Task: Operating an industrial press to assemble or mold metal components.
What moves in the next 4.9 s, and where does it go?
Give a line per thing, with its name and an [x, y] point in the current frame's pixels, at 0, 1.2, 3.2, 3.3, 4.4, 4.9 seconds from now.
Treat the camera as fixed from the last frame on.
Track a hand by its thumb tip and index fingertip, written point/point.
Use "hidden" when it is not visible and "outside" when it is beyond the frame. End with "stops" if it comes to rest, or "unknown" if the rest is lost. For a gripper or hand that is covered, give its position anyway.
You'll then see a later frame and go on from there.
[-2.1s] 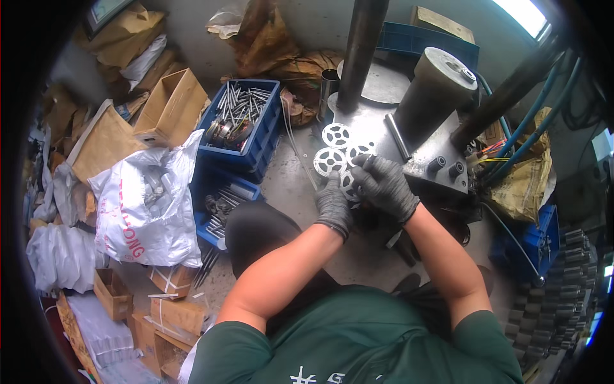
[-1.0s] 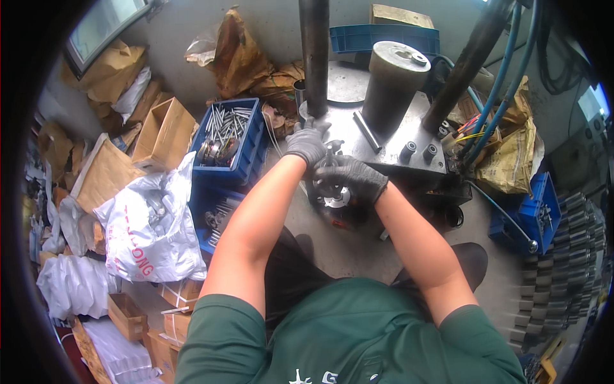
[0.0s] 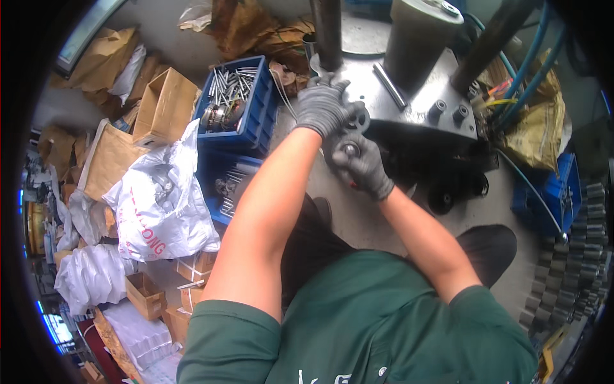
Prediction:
rotor with steel shaft: [345, 161] [343, 159] [356, 188] [361, 186] [421, 186] [412, 164]
left hand: [359, 107]/[342, 81] [303, 115]/[314, 121] [351, 95]/[341, 78] [350, 96]/[340, 78] [423, 161]/[427, 170] [410, 133]/[420, 149]
right hand: [333, 157]/[338, 154] [331, 167]/[335, 161] [367, 194]/[366, 190] [374, 189]/[369, 188] [446, 186]/[441, 162] [450, 180]/[448, 166]

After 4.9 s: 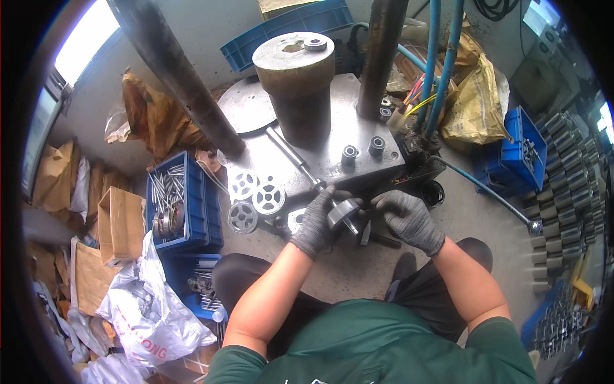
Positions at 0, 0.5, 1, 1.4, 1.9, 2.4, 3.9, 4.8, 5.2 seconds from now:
rotor with steel shaft: [344, 215] [334, 213] [343, 223] [344, 211] [348, 218] [343, 217] [291, 37] stops
steel sleeve tube: [286, 148] [286, 148] [286, 148] [278, 145] [302, 167] [313, 177] outside stops
blue press lever with ball knob: [489, 192] [489, 192] [489, 192] [489, 192] [489, 192] [480, 184] [472, 198] stops
left hand: [330, 186]/[349, 195] [337, 194]/[339, 198] [334, 197]/[346, 206] [337, 189]/[349, 198] [343, 195]/[350, 202] [350, 208]/[349, 202] [301, 29]/[292, 26] [299, 13]/outside [293, 10]/[277, 4]
right hand: [388, 217]/[380, 204] [371, 241]/[367, 232] [334, 193]/[320, 187] [306, 159]/[298, 160] [342, 193]/[333, 190] [505, 218]/[500, 206] [475, 259]/[478, 240] [484, 253]/[488, 250] [485, 253]/[485, 248]

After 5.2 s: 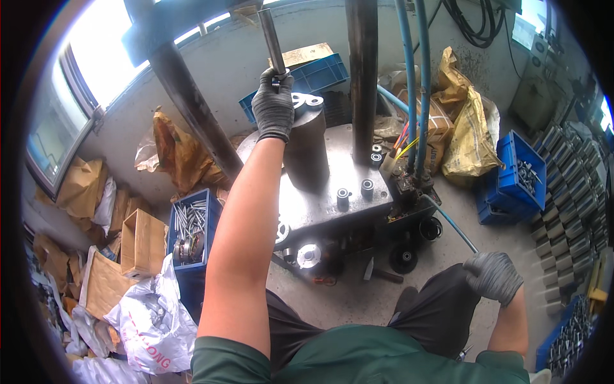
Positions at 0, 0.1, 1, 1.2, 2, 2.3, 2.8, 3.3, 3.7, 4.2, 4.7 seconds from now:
rotor with steel shaft: [289, 99] [289, 99] [288, 101] [291, 101] [288, 104] [293, 105] [291, 105] [294, 105] [296, 103] [298, 103] [312, 98]
steel sleeve tube: [272, 40] [271, 40] [268, 48] [273, 51] [270, 51] [275, 51] [275, 55] [279, 60] [281, 59] [286, 58] [305, 52]
left hand: [290, 77]/[278, 71] [290, 78]/[278, 71] [291, 82]/[279, 74] [291, 87]/[281, 75] [274, 77]/[278, 72] [276, 76]/[281, 71] [275, 80]/[282, 74] stops
right hand: [469, 275]/[471, 270] [470, 276]/[471, 270] [470, 274]/[470, 265] [476, 260]/[473, 252] [475, 256]/[471, 240] [468, 280]/[472, 275] [469, 279]/[471, 277] [476, 266]/[471, 258] [475, 266]/[472, 259] [475, 264]/[472, 256] [477, 261]/[473, 248]

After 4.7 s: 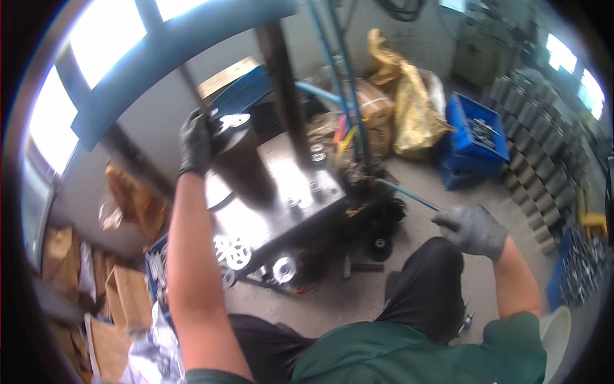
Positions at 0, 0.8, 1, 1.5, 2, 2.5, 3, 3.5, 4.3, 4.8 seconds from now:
steel sleeve tube: [194, 88] [208, 87] [194, 91] [194, 91] [194, 91] [194, 91] [194, 91] [185, 88] [197, 88] [172, 100]
blue press lever with ball knob: [413, 196] [427, 143] [419, 146] [433, 154] [430, 192] stops
left hand: [199, 115]/[207, 109] [186, 116]/[195, 110] [166, 133]/[170, 125] [205, 157]/[199, 145] [275, 218]/[266, 203] [288, 211]/[285, 206] [307, 217]/[300, 201] [214, 110]/[211, 111] [223, 122]/[218, 113] [218, 113]/[205, 106]
right hand: [443, 231]/[435, 220] [386, 78]/[383, 69] [376, 80]/[375, 71] [372, 66]/[393, 52] [388, 87]/[392, 87] [373, 231]/[369, 214] [316, 232]/[309, 217] [327, 221]/[326, 213] [245, 129]/[241, 120] [238, 126]/[238, 116]

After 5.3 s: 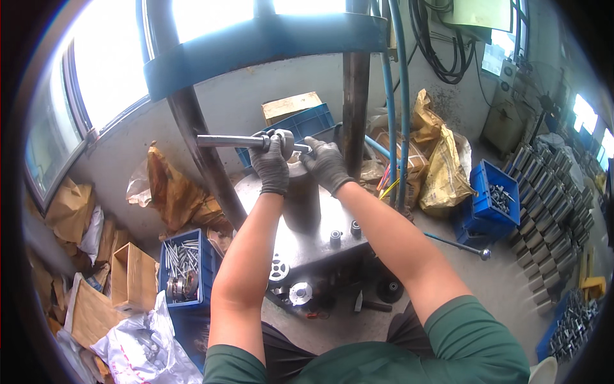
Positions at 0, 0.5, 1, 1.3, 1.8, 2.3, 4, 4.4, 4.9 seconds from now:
rotor with steel shaft: [283, 144] [290, 134] [294, 131] [296, 130] [302, 125] stops
steel sleeve tube: [230, 141] [250, 105] [252, 101] [263, 93] [282, 80] [293, 74] stops
blue press lever with ball knob: [455, 244] [455, 244] [443, 234] [441, 208] [440, 209] [439, 231] [435, 233] [438, 217] [436, 236]
left hand: [277, 135]/[265, 132] [286, 124]/[280, 121] [286, 121]/[279, 120] [288, 121]/[282, 117] [300, 113]/[291, 108] [308, 113]/[299, 106] stops
right hand: [301, 157]/[307, 141] [366, 237]/[363, 235] [463, 230]/[465, 229] [445, 160]/[453, 139] [449, 165]/[450, 150] [463, 236]/[460, 216] [460, 242]/[458, 233] [459, 187]/[456, 167] [457, 263]/[451, 251]

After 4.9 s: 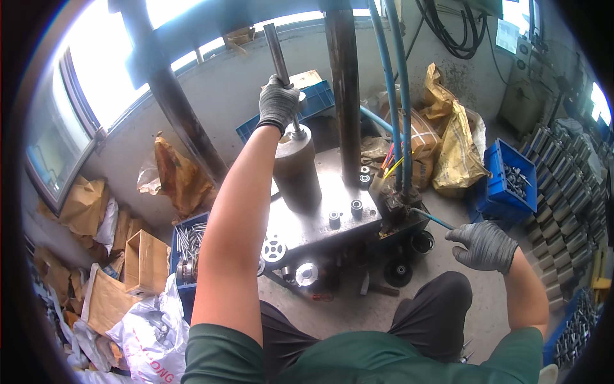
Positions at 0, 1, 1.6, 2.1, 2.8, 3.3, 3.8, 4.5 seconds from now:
blue press lever with ball knob: [436, 220] [441, 232] [438, 216] [440, 213] [441, 234] [440, 230] [442, 233] [445, 214]
right hand: [460, 251]/[454, 237] [462, 279]/[459, 273] [469, 215]/[465, 205] [466, 206]/[461, 194] [461, 281]/[459, 273] [461, 273]/[457, 263] [461, 278]/[457, 270] [475, 202]/[472, 193]

